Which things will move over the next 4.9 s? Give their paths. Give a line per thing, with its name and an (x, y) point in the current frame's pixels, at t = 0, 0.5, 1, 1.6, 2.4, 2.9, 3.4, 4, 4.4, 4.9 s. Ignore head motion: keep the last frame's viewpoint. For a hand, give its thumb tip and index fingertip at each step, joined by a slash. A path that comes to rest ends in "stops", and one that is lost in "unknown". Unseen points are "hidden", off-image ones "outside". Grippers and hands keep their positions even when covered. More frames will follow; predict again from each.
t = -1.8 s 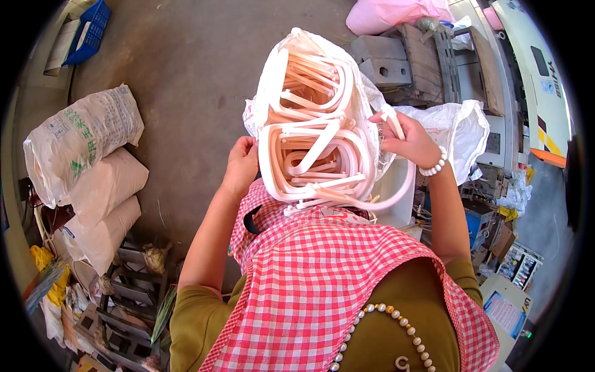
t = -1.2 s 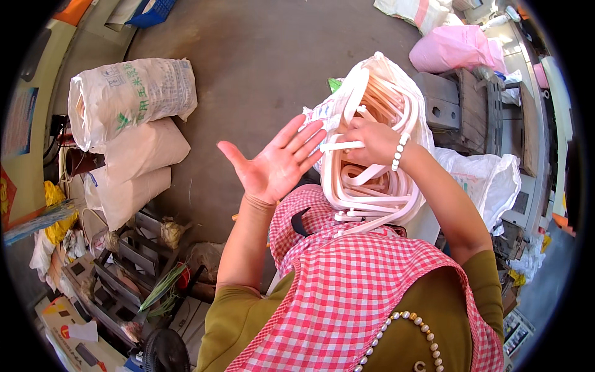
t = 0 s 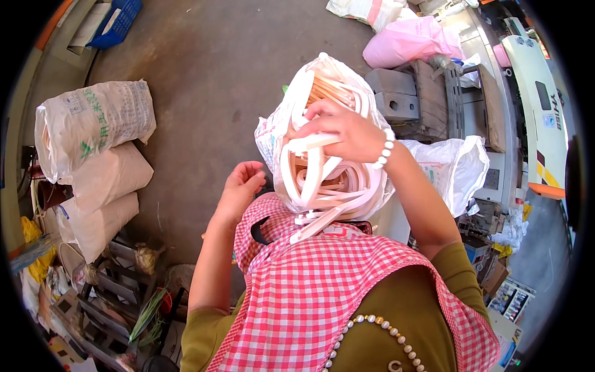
white woven sack of pink plastic handles: (325, 130) (326, 138) (330, 143) (326, 146) (338, 143) (325, 158) (334, 154) (335, 152) (338, 159) (335, 158)
pair of pink U-shaped plastic handles: (325, 172) (373, 164) (428, 130) (427, 161) (392, 191) (385, 202) (378, 205) (379, 213) (388, 214) (408, 145)
left hand: (265, 172)/(266, 169) (274, 173)/(271, 176) (266, 174)/(265, 175) (273, 180)/(268, 177) (270, 189)/(266, 182) (274, 209)/(266, 184) (327, 225)/(343, 200) (337, 228)/(347, 202) (297, 146)/(288, 126) (286, 136)/(280, 126)
right hand: (321, 149)/(303, 137) (386, 138)/(388, 116) (425, 137)/(433, 135) (425, 171)/(430, 169) (384, 190)/(382, 189) (373, 207)/(370, 205) (365, 210)/(364, 207) (366, 219)/(365, 211) (378, 212)/(376, 215) (396, 157)/(404, 156)

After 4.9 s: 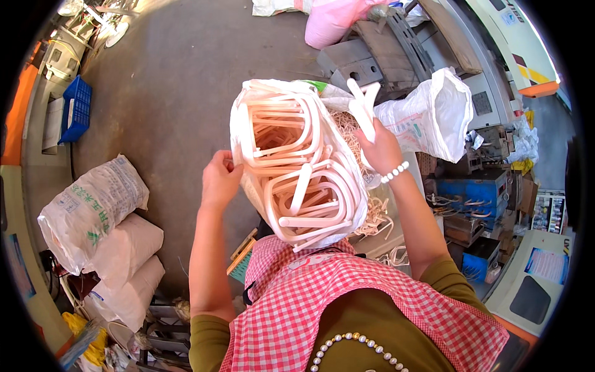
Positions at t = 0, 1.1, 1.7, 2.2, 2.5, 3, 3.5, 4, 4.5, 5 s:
white woven sack of pink plastic handles: (296, 164) (300, 176) (291, 169) (290, 168) (282, 147) (283, 167) (284, 142) (271, 142) (252, 140) (225, 127)
pair of pink U-shaped plastic handles: (363, 116) (363, 134) (365, 149) (368, 161) (367, 149) (366, 175) (386, 147) (352, 141) (384, 165) (409, 221)
left hand: (239, 166)/(232, 158) (255, 109)/(255, 93) (248, 149)/(232, 135) (259, 197)/(260, 196) (249, 174)/(254, 171) (242, 201)/(242, 196) (213, 183)/(211, 171) (224, 166)/(205, 155) (296, 203)/(293, 177) (363, 220)/(368, 211)
right hand: (355, 135)/(366, 129) (357, 152)/(364, 152) (353, 173)/(359, 166) (353, 173)/(358, 171) (344, 162)/(350, 151) (352, 188)/(353, 180) (364, 172)/(366, 157) (336, 153)/(337, 150) (370, 167)/(368, 163) (392, 229)/(383, 216)

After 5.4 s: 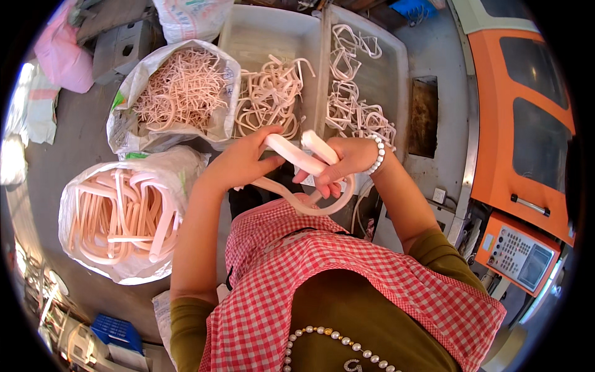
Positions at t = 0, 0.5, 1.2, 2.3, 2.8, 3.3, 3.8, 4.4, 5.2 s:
pair of pink U-shaped plastic handles: (307, 169) (309, 111) (289, 115) (312, 140) (284, 113) (299, 116) stops
left hand: (274, 157)/(275, 130) (280, 115)/(276, 119) (276, 120)/(279, 120) (287, 120)/(310, 123) (273, 107)/(282, 105) (298, 111)/(315, 121) (330, 115)/(328, 116) (341, 113)/(347, 114) (330, 111)/(331, 116)
right hand: (320, 182)/(299, 178) (362, 125)/(356, 114) (284, 145)/(281, 141) (294, 151)/(290, 146) (276, 138)/(277, 135) (322, 120)/(319, 118) (334, 122)/(331, 119) (345, 117)/(343, 114) (334, 120)/(330, 117)

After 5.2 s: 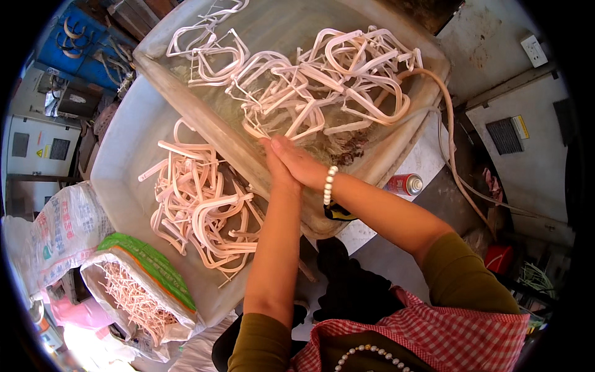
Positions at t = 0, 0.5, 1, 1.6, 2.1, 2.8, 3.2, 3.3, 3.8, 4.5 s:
pair of pink U-shaped plastic handles: (216, 223) (216, 223) (216, 223) (216, 223) (224, 219) (207, 240) (220, 273) (221, 271) (217, 276) (212, 300)
red aerosol spray can: (403, 184) (403, 184) (403, 184) (403, 184) (403, 184) (403, 184) (403, 184) (404, 183) (455, 194) (442, 304)
left hand: (261, 138)/(283, 131) (249, 125)/(291, 108) (241, 146)/(288, 121) (259, 196)/(246, 187) (234, 232)/(229, 237) (211, 260)/(196, 254) (199, 275)/(202, 273) (201, 273)/(204, 269) (194, 282)/(198, 268) (206, 291)/(201, 279)
right hand: (280, 141)/(275, 139) (287, 119)/(267, 118) (270, 117)/(256, 114) (310, 161)/(314, 152) (323, 168)/(318, 150) (429, 180)/(441, 168) (397, 191)/(424, 171) (391, 185)/(417, 167) (478, 187)/(478, 157) (497, 207)/(441, 167)

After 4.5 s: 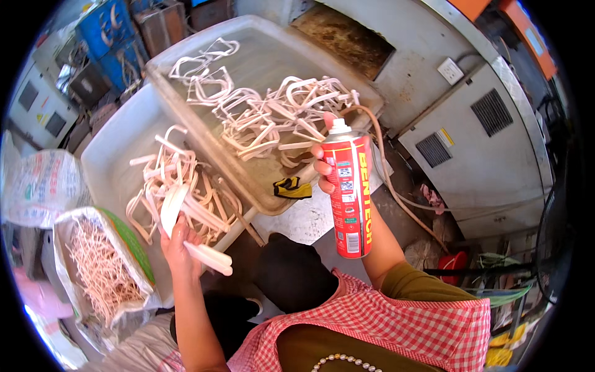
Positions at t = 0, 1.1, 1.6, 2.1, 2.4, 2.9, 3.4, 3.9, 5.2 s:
pair of pink U-shaped plastic handles: (186, 223) hidden (182, 210) (186, 208) (188, 207) (182, 209) (183, 206) (182, 204) (168, 197)
red aerosol spray can: (349, 191) (229, 214) (235, 218) (238, 213) (238, 210) (243, 221) (238, 223) (264, 192) (298, 219)
right hand: (370, 136)/(325, 116) (200, 192)/(186, 174) (209, 205)/(193, 184) (212, 197)/(194, 176) (212, 193)/(200, 169) (219, 213)/(200, 190) (217, 220)/(195, 194) (237, 168)/(230, 145) (276, 219)/(252, 192)

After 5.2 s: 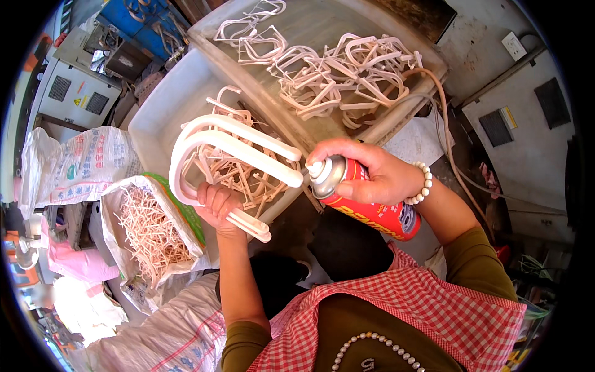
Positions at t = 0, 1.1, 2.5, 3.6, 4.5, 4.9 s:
pair of pink U-shaped plastic handles: (221, 163) (239, 174) (245, 173) (237, 200) (236, 216) (216, 184)
red aerosol spray can: (364, 197) (331, 188) (398, 163) (389, 165) stops
yellow and black cloth: hidden hidden (355, 154) (232, 168) (202, 193) (247, 144)
left hand: (195, 187)/(202, 204) (194, 180)/(214, 180) (222, 172)/(233, 186) (231, 192)/(238, 191) (177, 207)/(213, 174) (170, 216)/(210, 220)
right hand: (339, 193)/(313, 160) (306, 188)/(285, 165) (393, 157)/(406, 139) (242, 178)/(241, 167) (216, 204)/(210, 195) (239, 127)/(238, 129)

